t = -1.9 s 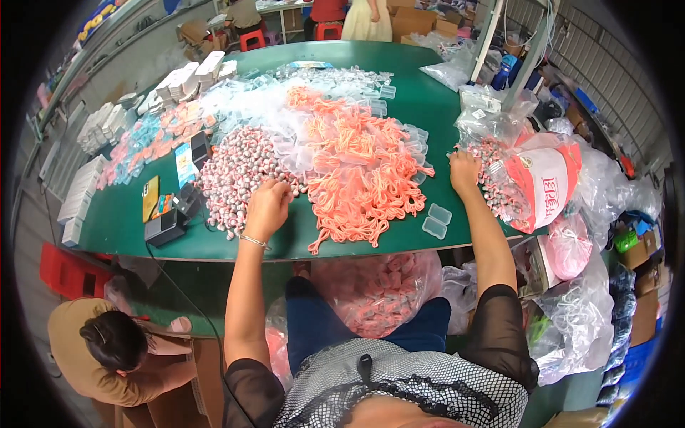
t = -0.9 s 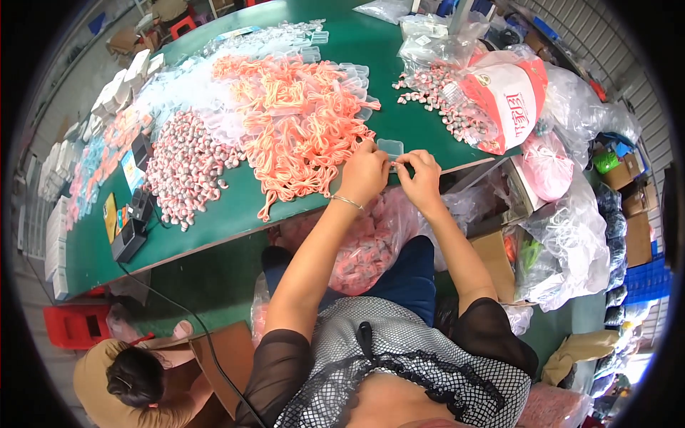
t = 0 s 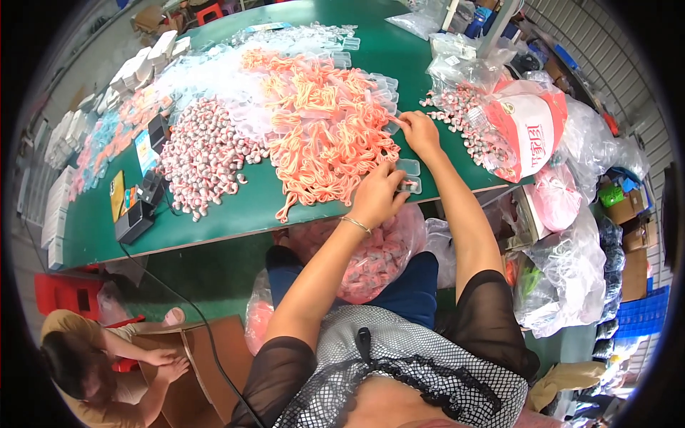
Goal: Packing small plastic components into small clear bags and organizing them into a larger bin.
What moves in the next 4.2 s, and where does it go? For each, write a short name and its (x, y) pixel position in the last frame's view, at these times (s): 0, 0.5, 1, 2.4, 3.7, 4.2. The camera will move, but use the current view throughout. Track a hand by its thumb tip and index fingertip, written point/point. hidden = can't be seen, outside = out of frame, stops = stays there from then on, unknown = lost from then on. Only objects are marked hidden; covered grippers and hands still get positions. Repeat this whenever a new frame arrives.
bundled orange cord: (394, 120) (411, 169) (402, 177) hidden hidden hidden
left hand: (405, 195)/(404, 176) (403, 194)/(397, 159) (402, 195)/(399, 170) (397, 188)/(391, 173) (395, 189)/(392, 185) (399, 195)/(402, 174)
right hand: (401, 123)/(402, 116) (421, 169)/(420, 164) (418, 183)/(413, 176) (413, 189)/(418, 181) (414, 189)/(417, 183) (409, 191)/(411, 182)

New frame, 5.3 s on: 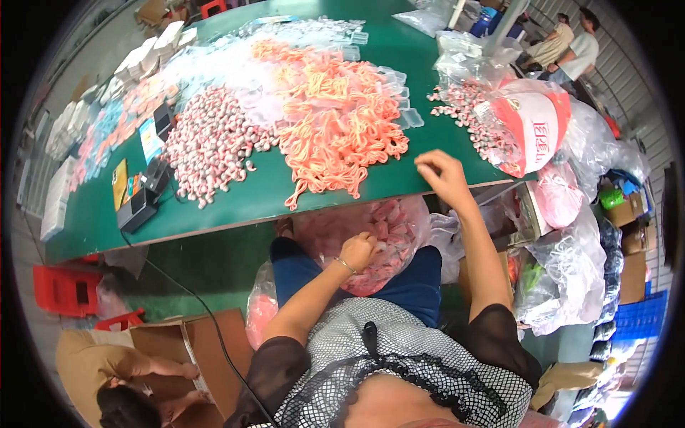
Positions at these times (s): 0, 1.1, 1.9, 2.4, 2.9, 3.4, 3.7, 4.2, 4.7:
small clear hinged plastic case: (410, 119) (410, 119) (410, 119) (410, 119) (410, 119) (424, 164) stops
bundled orange cord: hidden (403, 123) (403, 123) (403, 123) (403, 123) (403, 123) (403, 123) (407, 124) (422, 170)
small pink and grey earplug: hidden hidden hidden (279, 135) (421, 164) (417, 174) stops
small pink and grey earplug: hidden hidden (438, 123) (446, 157) (430, 166) (428, 173) (428, 177) stops
left hand: (376, 249)/(374, 241) (327, 172)/(328, 163) (260, 152)/(257, 145) (280, 141)/(279, 135) (422, 164)/(421, 162) (417, 179)/(414, 169) (417, 183)/(415, 165) stops
right hand: (419, 170)/(418, 162) (443, 154)/(441, 148) (437, 124)/(438, 118) (444, 159)/(445, 153) (430, 168)/(433, 164) (430, 175)/(432, 172) (427, 144)/(426, 137) (415, 130)/(418, 127) (432, 172)/(431, 167)

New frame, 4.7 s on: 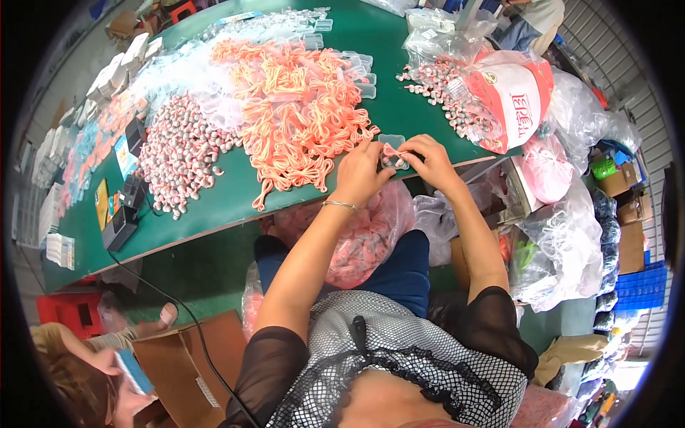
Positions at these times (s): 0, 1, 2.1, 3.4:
small clear hinged plastic case: (393, 153) (397, 152) (393, 159) (396, 167)
left hand: (390, 173)/(384, 151) (390, 172)/(386, 148) (384, 159)/(378, 158) (389, 178)/(394, 156)
right hand: (404, 154)/(403, 149) (404, 150)/(404, 137) (403, 166)/(407, 162) (400, 177)/(402, 166)

